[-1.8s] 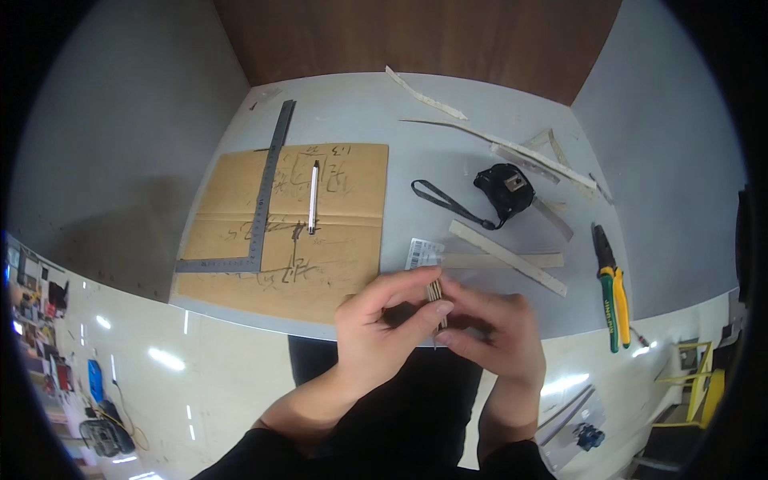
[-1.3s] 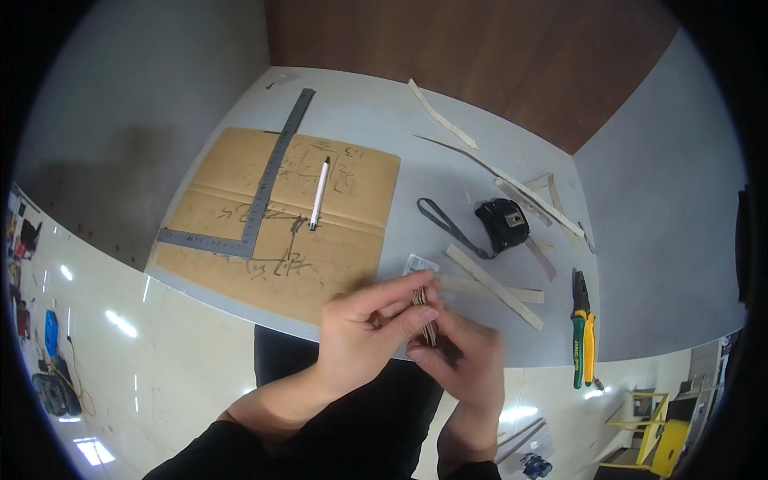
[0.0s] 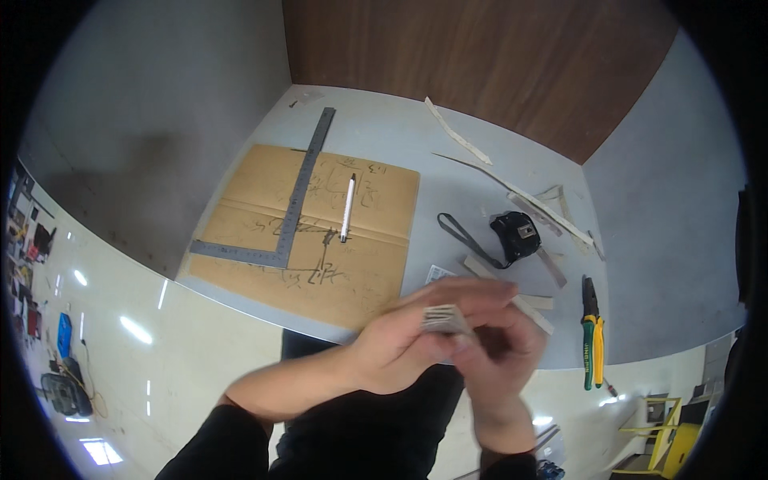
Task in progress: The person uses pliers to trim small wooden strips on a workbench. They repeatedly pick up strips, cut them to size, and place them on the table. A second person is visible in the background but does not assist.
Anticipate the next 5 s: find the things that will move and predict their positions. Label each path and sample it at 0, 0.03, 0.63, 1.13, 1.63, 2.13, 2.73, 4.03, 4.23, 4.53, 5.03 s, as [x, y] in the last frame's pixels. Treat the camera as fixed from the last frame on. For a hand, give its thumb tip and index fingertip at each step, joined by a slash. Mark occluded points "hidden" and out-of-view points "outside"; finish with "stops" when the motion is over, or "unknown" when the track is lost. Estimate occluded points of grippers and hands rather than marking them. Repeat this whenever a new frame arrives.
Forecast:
stack of short wooden strips: [444, 322] [443, 314] [443, 204] [450, 215] [452, 222] [431, 229] [349, 109] [422, 223] [426, 222] [435, 217] [418, 230]
left hand: [445, 326]/[487, 291] [447, 324]/[496, 285] [419, 213]/[420, 196] [407, 226]/[400, 221] [409, 233]/[402, 225] [414, 236]/[407, 223] [356, 119]/[351, 140] [413, 240]/[390, 227] [417, 241]/[396, 230] [424, 236]/[407, 231] [426, 244]/[421, 231]
right hand: [441, 338]/[457, 308] [445, 335]/[460, 301] [466, 224]/[469, 191] [460, 221]/[459, 202] [467, 227]/[460, 209] [441, 228]/[448, 217] [423, 234]/[420, 225] [421, 228]/[429, 217] [427, 224]/[434, 214] [449, 217]/[448, 208] [437, 235]/[445, 222]

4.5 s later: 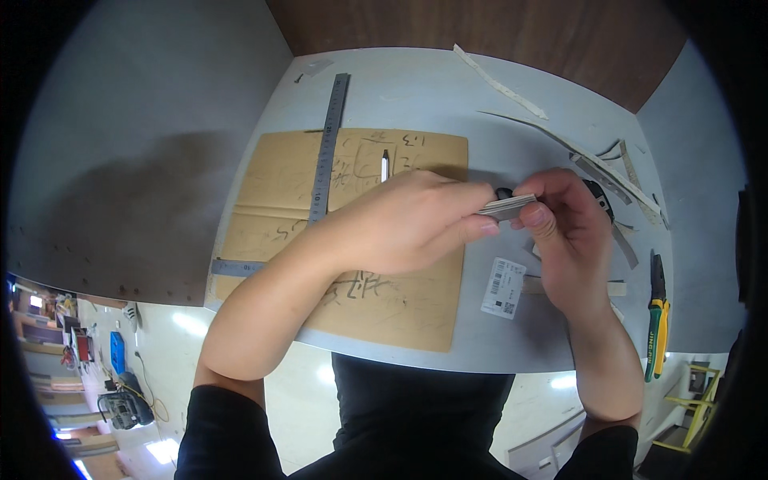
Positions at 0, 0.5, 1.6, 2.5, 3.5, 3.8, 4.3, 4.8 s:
stack of short wooden strips: [504, 206] [485, 228] [513, 210] [480, 201] [429, 253] [312, 86] [313, 103] [411, 144]
medium-length wooden strip: [609, 299] [609, 299] [609, 299] [609, 299] [609, 299] [609, 299] [577, 279] [588, 264]
left hand: [493, 233]/[470, 224] [497, 248]/[488, 227] [509, 230]/[502, 209] [469, 212]/[475, 198] [451, 269]/[434, 279] [285, 54]/[318, 101] [278, 60]/[318, 89] [406, 111]/[423, 163]
right hand: [523, 208]/[520, 194] [509, 232]/[521, 217] [524, 228]/[532, 193] [500, 221]/[504, 197] [510, 265]/[506, 260] [681, 147]/[668, 137] [603, 328]/[614, 310] [607, 335]/[610, 326]

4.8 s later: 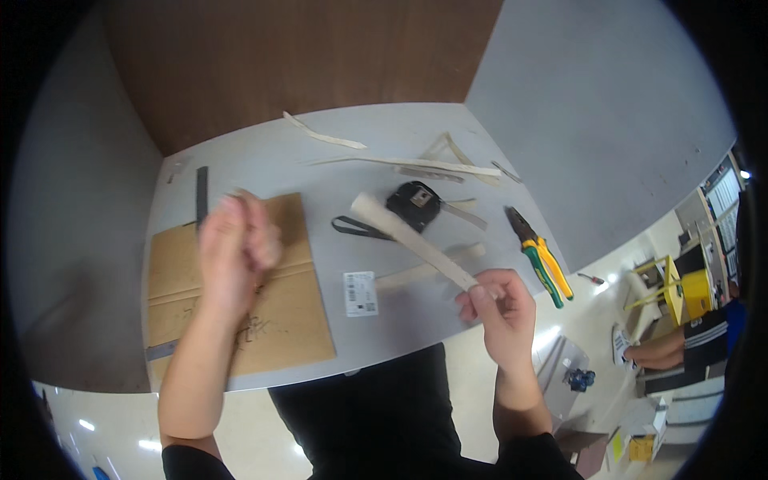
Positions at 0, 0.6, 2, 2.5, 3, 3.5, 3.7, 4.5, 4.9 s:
stack of short wooden strips: [240, 216] [289, 237] [271, 258] [278, 254] [273, 247] [255, 217] [256, 217] [266, 222] [272, 217]
medium-length wooden strip: [420, 246] [343, 298] [389, 213] [387, 215] [384, 213] [369, 239] [351, 243] stops
left hand: [229, 196]/[253, 225] [323, 249]/[316, 258] [313, 244]/[311, 223] [315, 240]/[307, 234] [317, 245]/[311, 237] [233, 187]/[281, 184] [242, 189]/[277, 198] [253, 200]/[272, 227] [265, 200]/[282, 226]
right hand: [473, 291]/[474, 283] [381, 340]/[350, 316] [355, 250]/[363, 208] [351, 245]/[360, 210] [352, 245]/[354, 206] [355, 278]/[360, 255] [355, 277]/[358, 253] [472, 273]/[470, 257] [471, 180]/[472, 172]

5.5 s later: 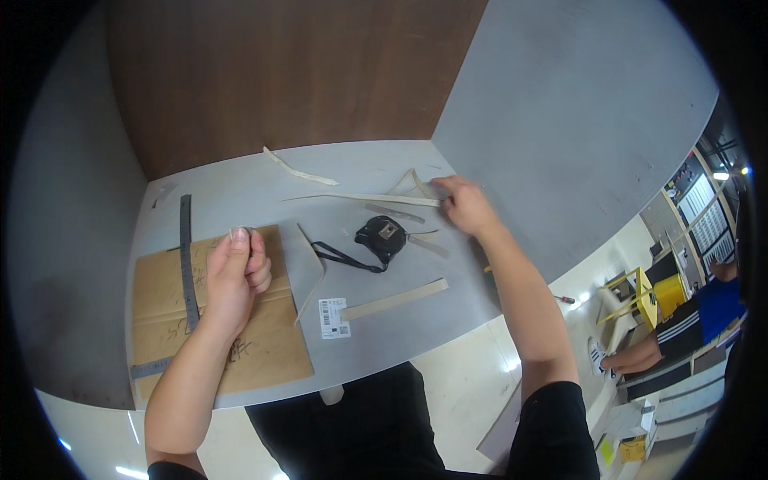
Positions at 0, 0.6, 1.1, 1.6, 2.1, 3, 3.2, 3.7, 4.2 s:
stack of short wooden strips: [242, 240] [242, 242] [228, 249] [240, 254] [239, 259] [293, 285] [307, 301] [331, 332] [341, 338]
green and yellow pliers: [488, 269] [488, 269] [488, 269] [488, 269] [488, 269] [515, 297] [478, 342] [402, 382] [422, 377]
long tapered wooden strip: [372, 198] [335, 236] [280, 311] [255, 327] [256, 332] [292, 335] [293, 354] [304, 377] [311, 370]
left hand: [239, 226]/[257, 248] [264, 231]/[279, 223] [244, 237]/[250, 255] [247, 241]/[256, 263] [250, 251]/[255, 273] [312, 289]/[315, 295] [328, 309]/[330, 307] [354, 345]/[352, 339] [361, 359]/[357, 353]
right hand: [444, 202]/[441, 189] [422, 339]/[414, 335] [354, 421]/[344, 408] [320, 436]/[314, 414] [314, 443]/[299, 438] [524, 306]/[503, 294] [486, 391]/[463, 349] [412, 433]/[385, 400] [426, 411]/[421, 401]

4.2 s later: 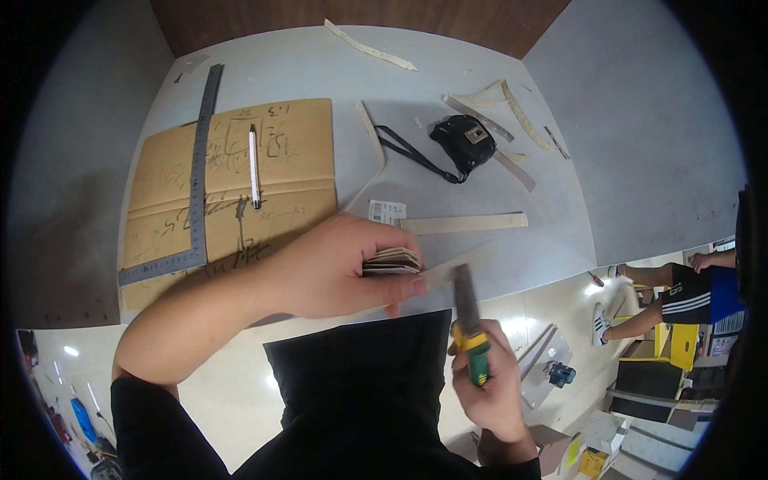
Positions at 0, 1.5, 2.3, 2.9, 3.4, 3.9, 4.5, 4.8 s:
stack of short wooden strips: [391, 262] [402, 309] [408, 347] [409, 333] [410, 332] [389, 356] [412, 336] [416, 331]
green and yellow pliers: [470, 330] [467, 325] [464, 358] [460, 369] [454, 367] [452, 368] [453, 364] [455, 358]
long tapered wooden strip: [342, 300] [329, 347] [356, 402] [368, 391] [348, 370] [357, 381] [388, 349] [381, 350]
left hand: [413, 297]/[409, 287] [417, 341]/[430, 323] [422, 392]/[407, 395] [428, 385]/[420, 382] [424, 369]/[423, 354] [390, 407]/[396, 414] [424, 358]/[421, 344] [429, 354]/[419, 343]
right hand: [461, 371]/[461, 359] [451, 365]/[453, 340] [427, 365]/[450, 348] [436, 403]/[435, 386] [439, 416]/[426, 369] [461, 386]/[460, 344] [454, 417]/[427, 371] [451, 428]/[441, 407]

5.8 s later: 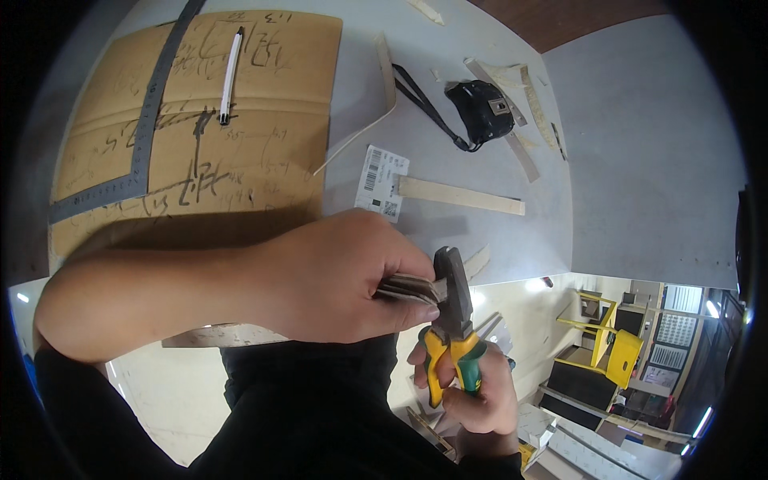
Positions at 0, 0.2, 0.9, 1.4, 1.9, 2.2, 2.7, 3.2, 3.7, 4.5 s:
stack of short wooden strips: [408, 289] [407, 272] [331, 122] [321, 102] [303, 78] [341, 94] [352, 74] [328, 31] [344, 80] [344, 84]
green and yellow pliers: [454, 328] [463, 305] [526, 192] [560, 209] [574, 199] [574, 216] stops
medium-length wooden strip: [391, 108] [391, 108] [391, 108] [391, 108] [391, 108] [426, 102] [431, 86] stops
long tapered wooden strip: [324, 324] [329, 313] [335, 241] [343, 281] [510, 144] [506, 160] [543, 159] stops
short wooden strip piece: hidden [485, 242] [498, 120] [541, 162] [567, 161] [573, 163] [581, 98] [331, 72] [359, 84] [351, 85]
left hand: [428, 327]/[408, 308] [435, 307]/[410, 287] [394, 131]/[394, 152] [372, 105]/[370, 139] [356, 80]/[360, 97] [375, 96]/[376, 75] [346, 28]/[404, 64] outside/[361, 53] [374, 93]/[354, 76] [320, 8]/[404, 93]
right hand: [445, 387]/[443, 375] [463, 360]/[447, 340] [520, 242]/[510, 216] [554, 244]/[553, 224] [550, 217]/[563, 212] [563, 168]/[566, 178] [571, 109]/[550, 114] [336, 97]/[336, 134] [369, 134]/[430, 70] [452, 97]/[487, 67]

